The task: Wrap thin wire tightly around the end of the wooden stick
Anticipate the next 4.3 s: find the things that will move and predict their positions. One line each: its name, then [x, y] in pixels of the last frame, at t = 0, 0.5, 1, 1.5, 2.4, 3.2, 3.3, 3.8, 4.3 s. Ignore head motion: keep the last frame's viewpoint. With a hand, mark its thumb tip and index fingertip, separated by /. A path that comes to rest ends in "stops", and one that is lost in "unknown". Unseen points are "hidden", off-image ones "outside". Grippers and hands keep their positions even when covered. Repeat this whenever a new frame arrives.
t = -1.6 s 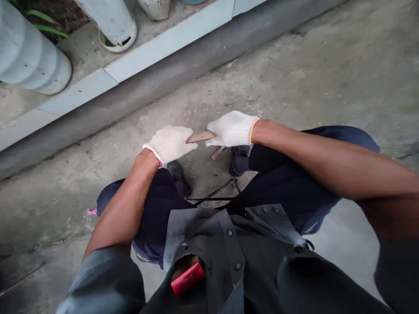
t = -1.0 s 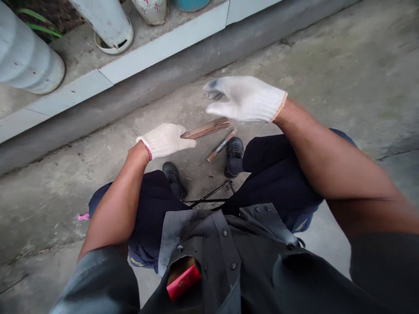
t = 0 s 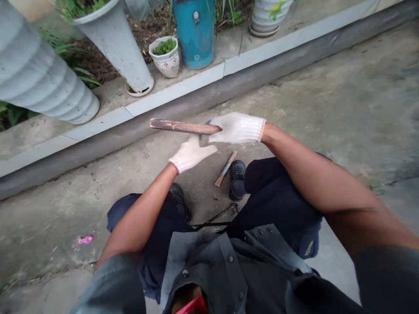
wooden stick: [186, 127] [189, 118] [183, 122] [182, 128] [183, 126] [200, 127] [198, 124] [177, 132] [204, 155]
left hand: [215, 149]/[204, 137] [204, 137]/[206, 140] [198, 132]/[200, 145] [200, 141]/[200, 147] [202, 141]/[202, 148] [208, 148]/[212, 144] [206, 148]/[210, 146] [194, 133]/[194, 141] [195, 137]/[201, 147]
right hand: [210, 140]/[214, 137] [207, 133]/[216, 133] [203, 143]/[205, 142] [202, 147]/[204, 146] [200, 144]/[204, 143] [222, 138]/[222, 134] [217, 137]/[220, 135] [197, 147]/[203, 146] [199, 136]/[183, 127]

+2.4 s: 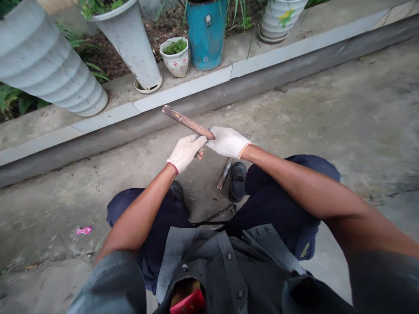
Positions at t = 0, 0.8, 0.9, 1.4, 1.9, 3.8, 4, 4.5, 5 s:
wooden stick: [189, 123] [206, 125] [203, 122] [183, 128] [208, 152] hidden [217, 131] [208, 151] [215, 117]
left hand: [206, 139]/[206, 145] [212, 146]/[217, 143] [211, 145]/[214, 144] [200, 130]/[199, 138] [201, 134]/[206, 144] [209, 154]/[205, 164] [212, 152]/[208, 162] [201, 143]/[198, 151] [205, 136]/[203, 146]
right hand: [205, 142]/[208, 142] [227, 137]/[227, 134] [222, 136]/[225, 134] [201, 145]/[207, 144] [204, 134]/[189, 124] unknown

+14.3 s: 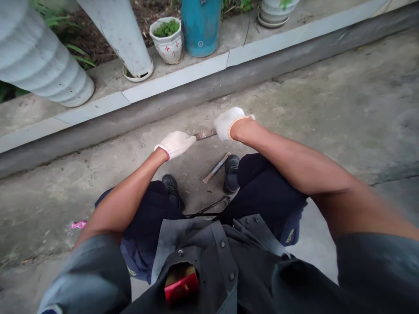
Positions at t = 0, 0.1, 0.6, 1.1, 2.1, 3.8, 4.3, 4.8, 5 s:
wooden stick: [220, 130] [218, 127] [196, 122] [200, 124] [207, 128] [201, 124] [207, 153] [214, 126] [203, 122]
thin metal wire: [201, 136] [199, 132] [194, 124] [200, 147] [189, 133] [194, 135] [197, 149] [198, 131] [195, 128]
left hand: [195, 138]/[187, 151] [197, 139]/[189, 152] [196, 142]/[193, 151] [190, 139]/[183, 150] [181, 122]/[181, 136] [202, 154]/[198, 162] [193, 142]/[188, 152] [200, 144]/[193, 153] [198, 144]/[195, 152]
right hand: [219, 133]/[221, 131] [218, 132]/[220, 129] [208, 133]/[218, 132] unknown

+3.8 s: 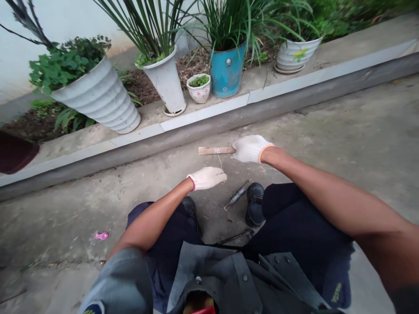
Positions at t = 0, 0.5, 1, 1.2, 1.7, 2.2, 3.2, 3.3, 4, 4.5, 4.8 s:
wooden stick: [227, 150] [232, 177] [239, 153] [228, 148] [226, 172] hidden hidden [245, 158] [234, 183] [240, 159] [224, 152]
thin metal wire: [219, 160] [221, 173] [223, 156] [221, 153] [223, 174] [228, 163] [232, 168] [229, 164] [228, 181] [226, 163] [218, 156]
left hand: [227, 177]/[222, 185] [218, 165]/[213, 174] [225, 167]/[218, 175] [223, 168]/[219, 175] [222, 169]/[221, 175] [229, 171]/[220, 177] [228, 173]/[217, 180] [230, 172]/[222, 181] [227, 170]/[219, 180] [232, 174]/[224, 184] [228, 168]/[227, 177]
right hand: [234, 156]/[239, 154] [249, 183]/[252, 179] [240, 160]/[238, 158] [237, 153]/[238, 151] [241, 181]/[249, 176] unknown

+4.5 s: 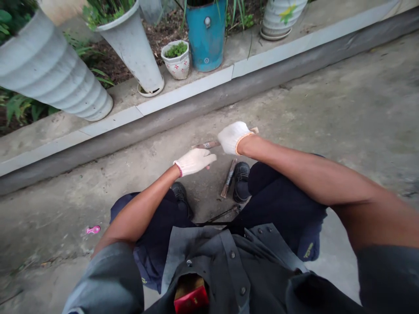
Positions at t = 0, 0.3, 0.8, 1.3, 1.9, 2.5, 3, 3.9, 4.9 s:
wooden stick: [223, 140] [207, 134] [188, 124] [194, 132] [200, 140] [219, 160] [220, 152] [222, 138] [209, 161]
thin metal wire: [209, 147] [201, 139] [185, 127] [203, 165] [196, 145] [207, 166] [206, 159] [208, 142] [208, 148]
left hand: [215, 157]/[209, 168] [211, 152]/[211, 161] [203, 155]/[201, 166] [197, 158]/[190, 166] [205, 162]/[200, 174] [199, 159]/[193, 170] [199, 152]/[196, 161] [203, 146]/[199, 157] unknown
right hand: [224, 147]/[225, 144] [214, 140]/[218, 136] [198, 138]/[209, 134] unknown

